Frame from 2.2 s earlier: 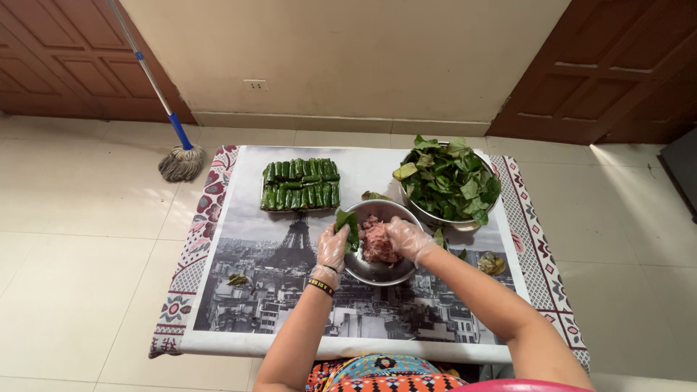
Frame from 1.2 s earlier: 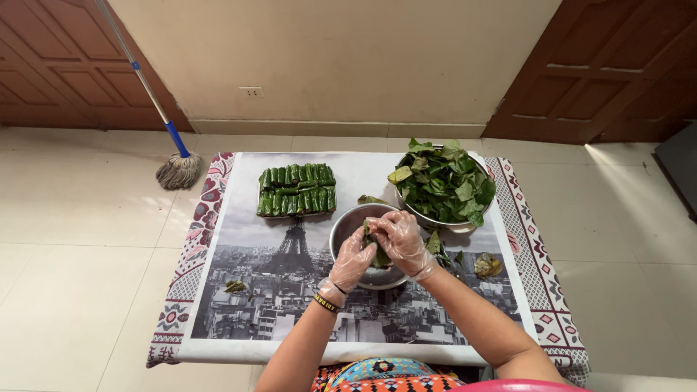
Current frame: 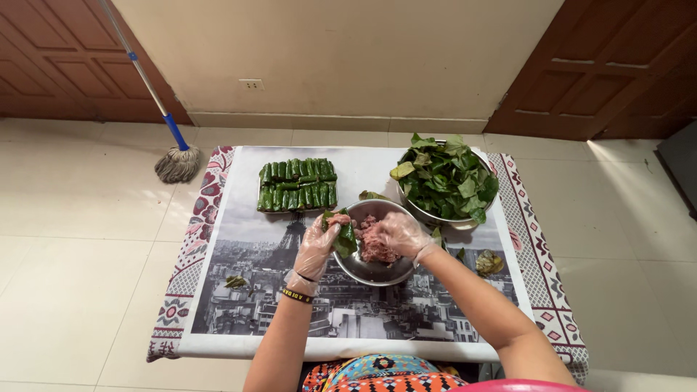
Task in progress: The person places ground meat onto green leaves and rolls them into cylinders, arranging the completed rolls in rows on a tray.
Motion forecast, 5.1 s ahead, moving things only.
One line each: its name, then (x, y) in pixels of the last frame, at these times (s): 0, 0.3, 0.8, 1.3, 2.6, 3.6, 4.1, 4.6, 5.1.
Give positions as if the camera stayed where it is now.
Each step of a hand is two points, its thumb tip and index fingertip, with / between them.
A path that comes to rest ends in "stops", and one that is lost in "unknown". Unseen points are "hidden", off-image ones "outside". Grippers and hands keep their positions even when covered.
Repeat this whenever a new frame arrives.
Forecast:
green wrapping leaf: (343, 235) (342, 236) (349, 239) (365, 248) (377, 257) (369, 246) (369, 220) stops
portion of pink ground meat: (339, 220) (338, 220) (346, 224) (362, 230) hidden hidden hidden hidden hidden
left hand: (338, 225)/(343, 217) (339, 224)/(344, 218) (345, 229)/(348, 219) (366, 236)/(369, 221) (362, 253)/(367, 241) (364, 231)/(371, 226) (373, 232)/(372, 220) (365, 228)/(360, 219) (364, 231)/(357, 224)
right hand: (373, 232)/(376, 231) (376, 248)/(381, 233) (381, 246)/(387, 252) (372, 233)/(368, 224) (372, 242)/(363, 227) (387, 244)/(368, 224) (377, 229)/(373, 215) (372, 223)/(371, 218) (372, 223)/(372, 221)

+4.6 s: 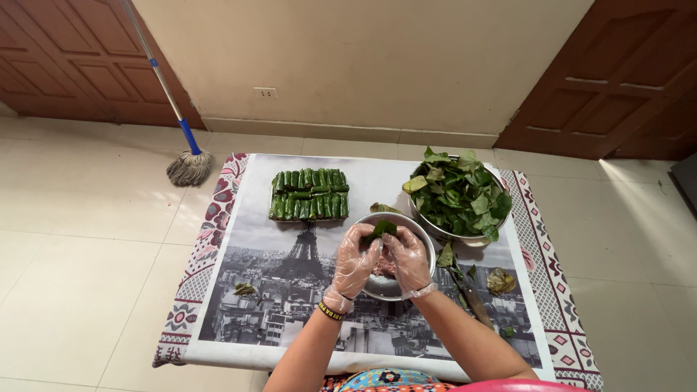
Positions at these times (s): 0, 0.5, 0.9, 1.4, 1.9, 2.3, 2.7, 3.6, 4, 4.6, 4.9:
green wrapping leaf: (381, 230) (381, 231) (377, 231) (356, 224) (337, 220) (305, 190) (298, 188) (304, 188) (303, 185) (312, 192) (312, 192)
left hand: (379, 242)/(375, 233) (378, 245)/(372, 238) (379, 244)/(372, 233) (358, 232)/(354, 226) (321, 225)/(322, 214) (303, 204)/(300, 192) (307, 208)/(302, 194) (305, 205)/(302, 188) (300, 199)/(300, 185) (362, 228)/(367, 220) (385, 248)/(389, 238)
right hand: (386, 237)/(384, 233) (386, 237)/(386, 235) (384, 234)/(382, 233) (367, 226)/(365, 223) (345, 221)/(347, 220) (306, 188)/(308, 183) (303, 188)/(302, 183) (309, 190)/(308, 188) (314, 183)/(314, 179) (502, 217)/(499, 212) (471, 219)/(482, 217)

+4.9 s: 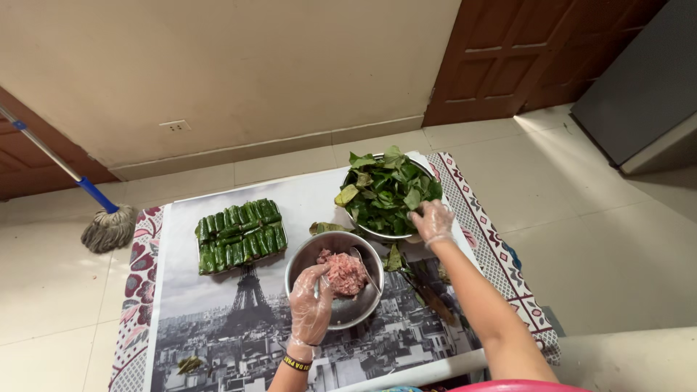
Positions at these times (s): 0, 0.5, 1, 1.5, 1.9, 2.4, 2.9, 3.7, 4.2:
green wrapping leaf: (417, 216) (416, 222) (415, 257) (408, 255) (401, 260) (388, 277) (383, 286) (358, 273) (356, 290)
left hand: (325, 280)/(326, 269) (347, 273)/(352, 264) (361, 277)/(367, 271) (360, 278)/(366, 272) (403, 282)/(390, 261) (366, 270)/(370, 264) (365, 277)/(369, 267) (349, 278)/(354, 262) (352, 285)/(357, 275)
right hand: (410, 215)/(420, 210) (427, 226)/(428, 224) (412, 235)/(406, 229) (413, 244)/(414, 240) (405, 253)/(411, 254) (406, 257)/(405, 253) (384, 273)/(377, 261) (383, 274)/(380, 247) (360, 284)/(356, 269)

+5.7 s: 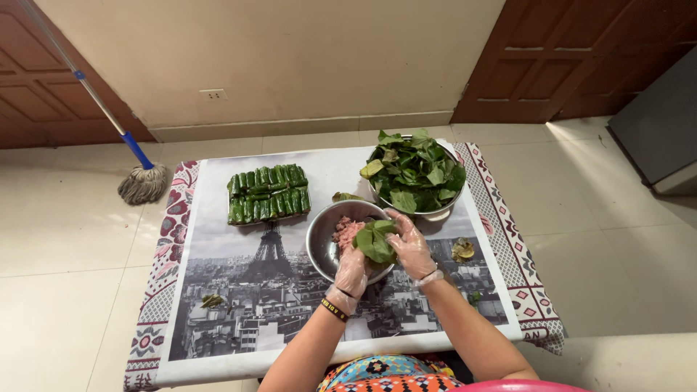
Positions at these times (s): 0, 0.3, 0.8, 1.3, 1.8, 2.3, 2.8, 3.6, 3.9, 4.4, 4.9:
green wrapping leaf: (374, 243) (369, 242) (375, 238) (368, 241) (349, 253) (334, 255) (345, 259) (308, 268) (304, 270) (302, 267) (324, 262)
left hand: (367, 242)/(373, 227) (348, 234)/(367, 229) (367, 242)/(371, 227) (356, 240)/(363, 229) (342, 247)/(348, 233) (330, 249)/(339, 242) (345, 253)/(344, 243) (303, 263)/(301, 261) (299, 264)/(296, 260) (299, 260)/(297, 257) (324, 259)/(321, 250)
right hand: (386, 235)/(385, 210) (382, 239)/(384, 210) (380, 238)/(379, 220) (373, 244)/(377, 218) (366, 256)/(355, 235) (355, 273)/(342, 255) (345, 244)/(347, 244) (349, 228)/(351, 216) (337, 248)/(334, 228) (332, 241)/(330, 236) (342, 249)/(338, 248)

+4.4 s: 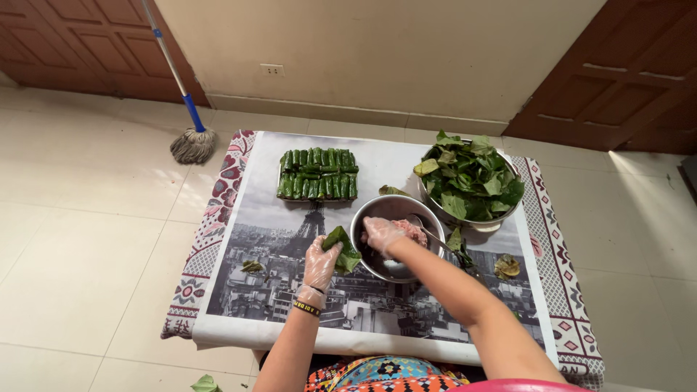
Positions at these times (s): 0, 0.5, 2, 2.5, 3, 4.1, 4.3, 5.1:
green wrapping leaf: (342, 249) (364, 249) (394, 278) (395, 279) (393, 272) (389, 262) (392, 265) (398, 270)
portion of pink ground meat: (367, 235) (385, 239) (391, 254) (392, 251) (392, 248) stops
left hand: (340, 242)/(339, 239) (364, 246)/(362, 237) (387, 263)/(393, 252) (388, 265)/(393, 258) (396, 262)/(402, 240) (379, 254)/(388, 240) (384, 248)/(390, 236) (392, 244)/(404, 233)
right hand: (371, 231)/(370, 226) (386, 240)/(381, 238) (389, 260)/(390, 243) (390, 261)/(385, 243) (401, 253)/(401, 238) (411, 239)/(403, 236) (399, 245)/(398, 242) (401, 252)/(396, 237)

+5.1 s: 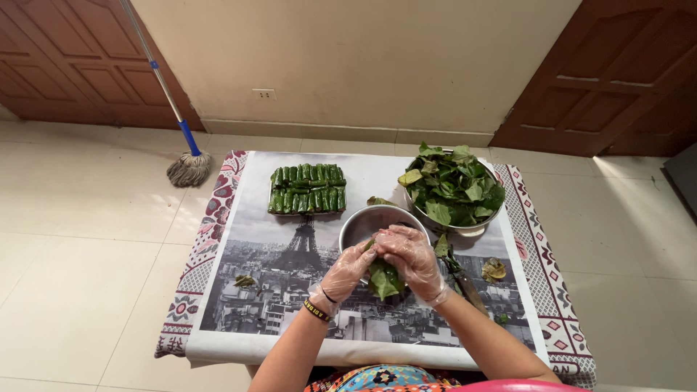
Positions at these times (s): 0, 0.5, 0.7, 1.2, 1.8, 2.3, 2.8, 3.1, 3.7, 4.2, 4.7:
green wrapping leaf: (383, 274) (379, 272) (377, 268) (377, 246) (363, 236) (342, 225) (326, 220) (321, 220) (306, 228) (278, 189) (275, 191)
left hand: (377, 250)/(389, 239) (379, 254)/(384, 243) (378, 251)/(382, 241) (370, 240)/(378, 236) (365, 245)/(364, 238) (341, 230)/(339, 228) (327, 223)/(327, 221) (316, 222)/(316, 218) (302, 226)/(298, 214) (278, 205)/(272, 196) (277, 205)/(272, 197)
right hand: (384, 257)/(379, 242) (389, 251)/(383, 229) (385, 254)/(375, 242) (383, 254)/(375, 242) (373, 244)/(370, 234) (351, 233)/(348, 229) (335, 226)/(335, 220) (330, 223)/(330, 220) (310, 223)/(315, 223) (280, 188)/(281, 184) (277, 187)/(276, 184)

